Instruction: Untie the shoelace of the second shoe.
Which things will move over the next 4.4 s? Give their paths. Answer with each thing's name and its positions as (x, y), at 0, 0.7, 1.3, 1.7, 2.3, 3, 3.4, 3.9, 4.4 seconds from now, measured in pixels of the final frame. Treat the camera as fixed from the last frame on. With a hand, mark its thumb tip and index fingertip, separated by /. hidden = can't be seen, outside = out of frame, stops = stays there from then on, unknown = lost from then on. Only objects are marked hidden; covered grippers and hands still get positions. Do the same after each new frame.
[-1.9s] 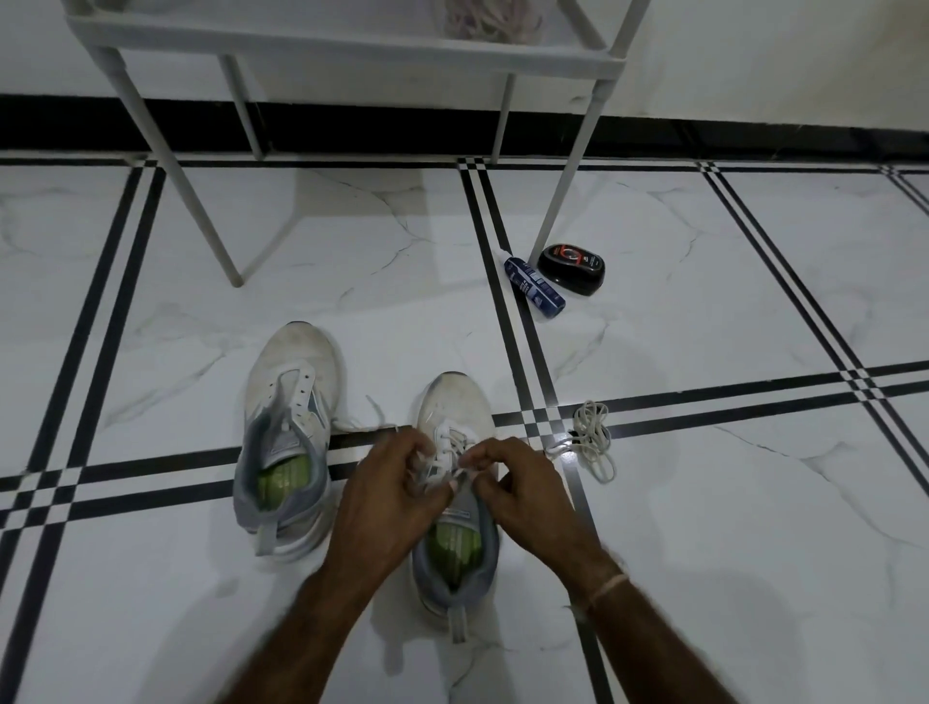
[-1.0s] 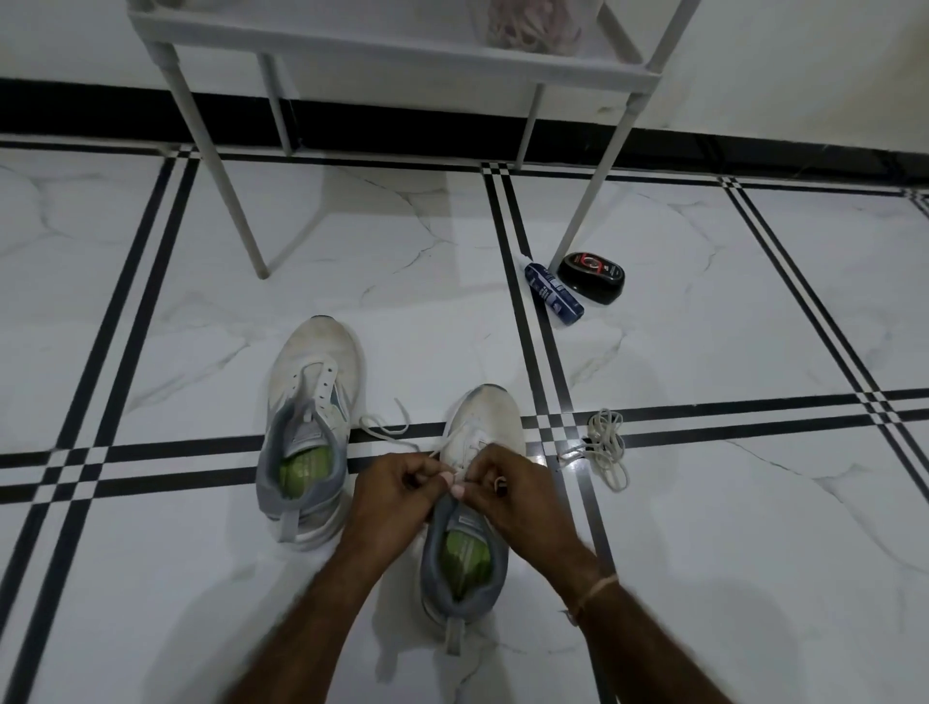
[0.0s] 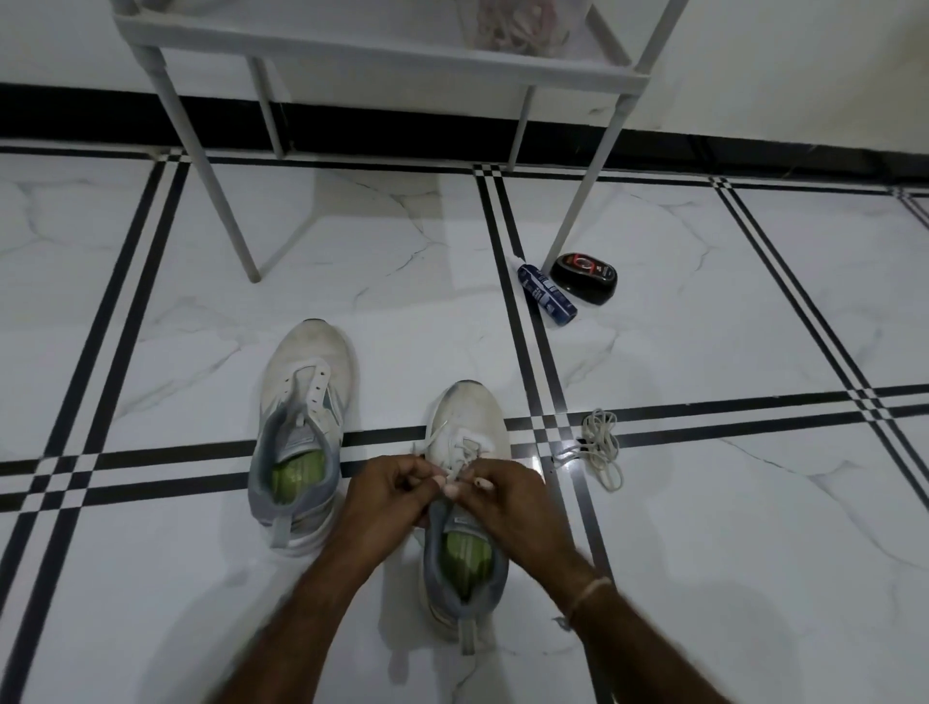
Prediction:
white shoelace: (463, 460) (475, 463) (481, 472) (476, 461) (470, 465) (477, 466) (467, 462) (453, 461) (458, 461)
left hand: (436, 481)/(444, 482) (435, 484)/(450, 474) (482, 468)/(476, 463) (482, 454)/(476, 453) (458, 437)/(457, 458) (488, 483)/(480, 472) (450, 417)/(451, 433) (430, 428)/(433, 437) (438, 426)/(444, 441)
right hand: (445, 491)/(456, 498) (532, 423)/(516, 434) (485, 488)/(499, 484) (500, 481)/(512, 493) (494, 481)/(510, 498) stops

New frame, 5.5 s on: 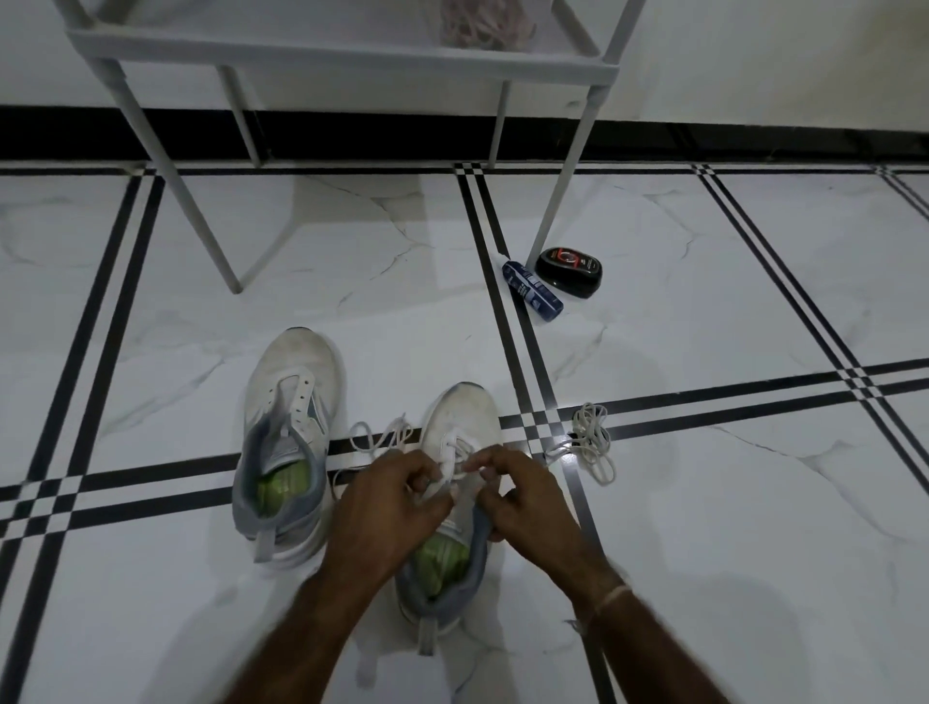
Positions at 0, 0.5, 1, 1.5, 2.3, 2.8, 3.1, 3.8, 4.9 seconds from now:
white and grey sneaker: (451, 511) (451, 516) (463, 521) (467, 523) (463, 519) (456, 525) stops
white shoelace: (454, 459) (454, 466) (474, 467) (477, 469) (455, 469) (449, 475) (464, 469) (458, 466) (453, 471)
left hand: (456, 493)/(441, 478) (424, 484)/(431, 486) (429, 496)/(426, 509) (427, 499)/(428, 510) (433, 497)/(431, 505) (425, 501)/(422, 512) (422, 505)/(424, 515) (460, 478)/(460, 460) (475, 480)/(467, 477)
right hand: (478, 489)/(466, 467) (469, 458)/(482, 478) (531, 439)/(516, 447) (520, 440)/(516, 448) (470, 463)/(472, 481) (436, 482)/(449, 494) (489, 444)/(480, 464) (450, 520)/(476, 500) (476, 490)/(494, 509)

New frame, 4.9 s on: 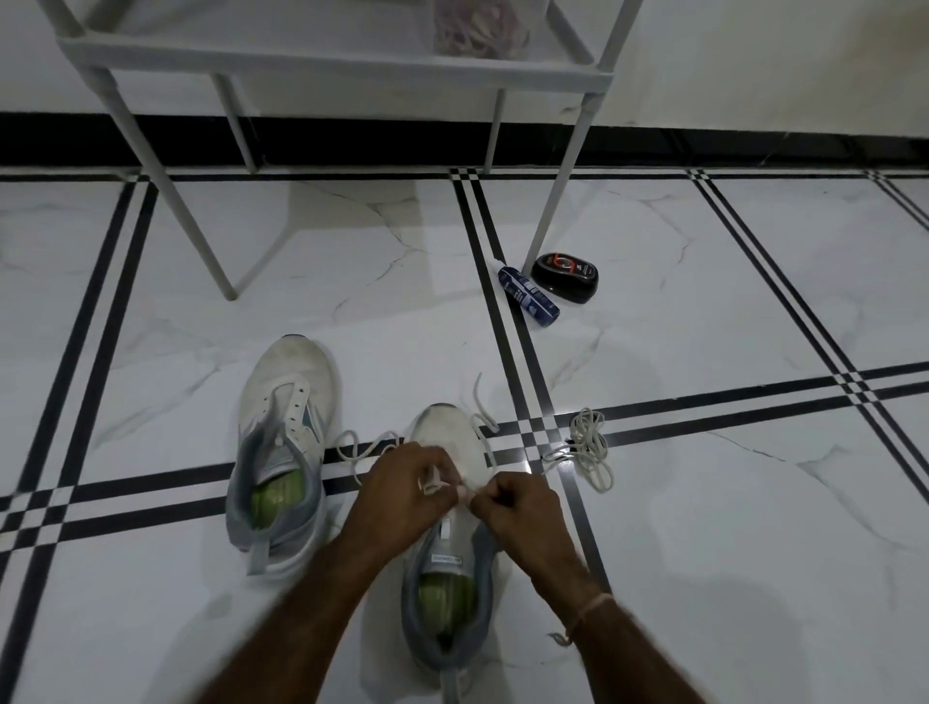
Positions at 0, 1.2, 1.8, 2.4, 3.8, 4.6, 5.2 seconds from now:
white shoelace: (440, 479) (436, 472) (404, 459) (432, 480) (432, 478) (463, 467) (477, 461)
left hand: (463, 487)/(454, 484) (449, 469)/(442, 468) (392, 440)/(385, 430) (417, 512)/(421, 494) (412, 509)/(417, 487) (414, 515)/(424, 485) (416, 509)/(414, 484)
right hand: (464, 497)/(482, 516) (457, 487)/(473, 507) (459, 482)/(471, 494) (443, 482)/(447, 486) (421, 480)/(430, 499) (516, 428)/(507, 441) (477, 469)/(487, 446)

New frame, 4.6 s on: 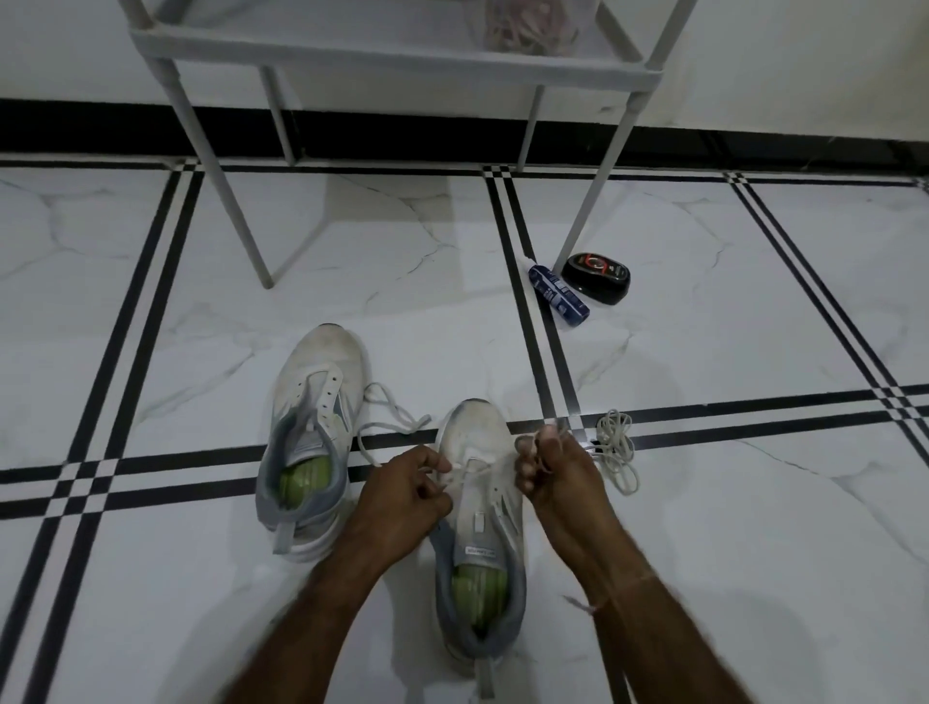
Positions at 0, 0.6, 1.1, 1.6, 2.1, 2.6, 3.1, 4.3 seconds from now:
white shoelace: (486, 464) (499, 460) (456, 472) (474, 462) (481, 465) (489, 447) (499, 446) (465, 471)
left hand: (436, 510)/(447, 481) (438, 504)/(437, 479) (438, 500)/(438, 502) (440, 499)/(435, 502) (431, 497)/(426, 503) (440, 502)/(436, 507) (441, 497)/(438, 501) (437, 489)/(425, 502)
right hand: (540, 429)/(530, 441) (498, 468)/(509, 446) (469, 474)/(468, 479) (491, 441)/(494, 449) (501, 447)/(496, 461) (507, 431)/(502, 442) (510, 430)/(503, 444) (432, 477)/(445, 478)

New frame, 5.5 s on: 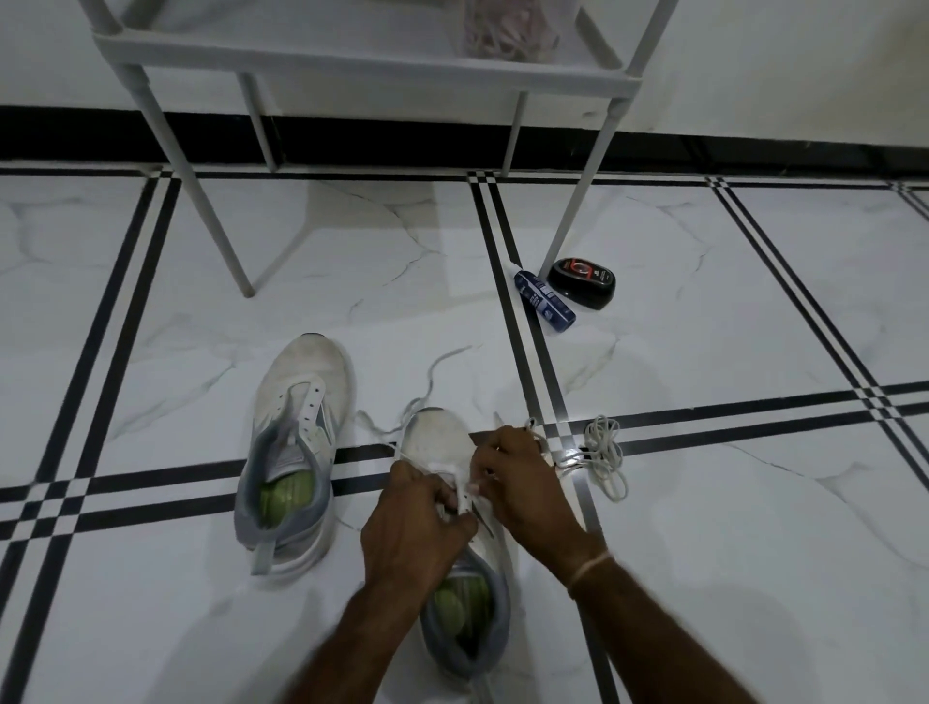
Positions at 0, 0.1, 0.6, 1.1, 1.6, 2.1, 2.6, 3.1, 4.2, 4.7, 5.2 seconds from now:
white shoelace: (467, 467) (485, 464) (514, 459) (516, 460) (513, 465) (521, 457) (507, 469) (541, 434) (566, 422) (571, 437) (576, 438)
left hand: (479, 515)/(456, 505) (480, 521)/(458, 509) (477, 516)/(464, 505) (469, 512)/(457, 503) (470, 509)/(460, 501) (469, 504)/(458, 497) (504, 494)/(473, 431) (521, 374)/(526, 381) (566, 381)/(569, 432) (573, 405)/(581, 442) (590, 446)/(587, 445)
right hand: (475, 487)/(477, 482) (491, 454)/(495, 465) (541, 418)/(525, 437) (551, 420)/(521, 429) (535, 418)/(516, 440) (548, 414)/(527, 431) (520, 391)/(494, 405) (537, 406)/(517, 400) (573, 398)/(571, 421) (574, 416)/(565, 426) (587, 415)/(596, 424)

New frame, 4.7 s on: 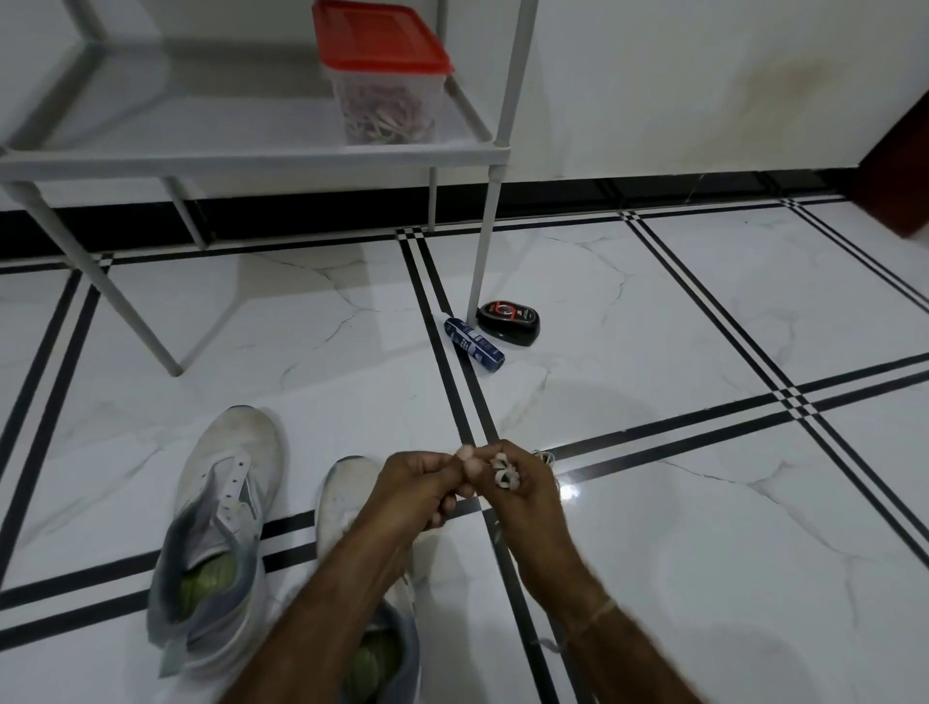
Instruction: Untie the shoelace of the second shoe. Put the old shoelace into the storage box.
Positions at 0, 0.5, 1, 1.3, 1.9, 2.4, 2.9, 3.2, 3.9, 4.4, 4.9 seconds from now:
white and grey sneaker: (374, 595) (374, 595) (374, 595) (379, 582) (271, 513) (208, 550) (229, 515) stops
white and grey sneaker: (216, 537) (216, 537) (216, 537) (216, 537) (192, 540) (120, 575) (118, 546) stops
white shoelace: (502, 472) (516, 470) (563, 484) stops
clear storage box with red lid: (383, 73) (383, 73) (383, 73) (383, 73) (383, 73) (383, 73) (383, 73) (360, 41) (338, 9) (383, 462) (380, 470)
left hand: (470, 445)/(480, 481) (509, 479)/(508, 479) (492, 492)/(476, 455) (399, 595)/(369, 564) (196, 540)/(176, 578) (107, 563)/(94, 572) (291, 284)/(256, 262) (353, 4)/(316, 27) (322, 66)/(252, 8) (374, 489)/(344, 447) (329, 510)/(351, 488)
right hand: (470, 456)/(466, 466) (497, 451)/(516, 457) (481, 520)/(489, 487) (399, 615)/(405, 560) (297, 516)/(318, 507) (238, 561)/(255, 534) (333, 305)/(359, 284) (389, 14)/(437, 1) (410, 87)/(429, 57) (421, 495)/(428, 469) (346, 576)/(379, 494)

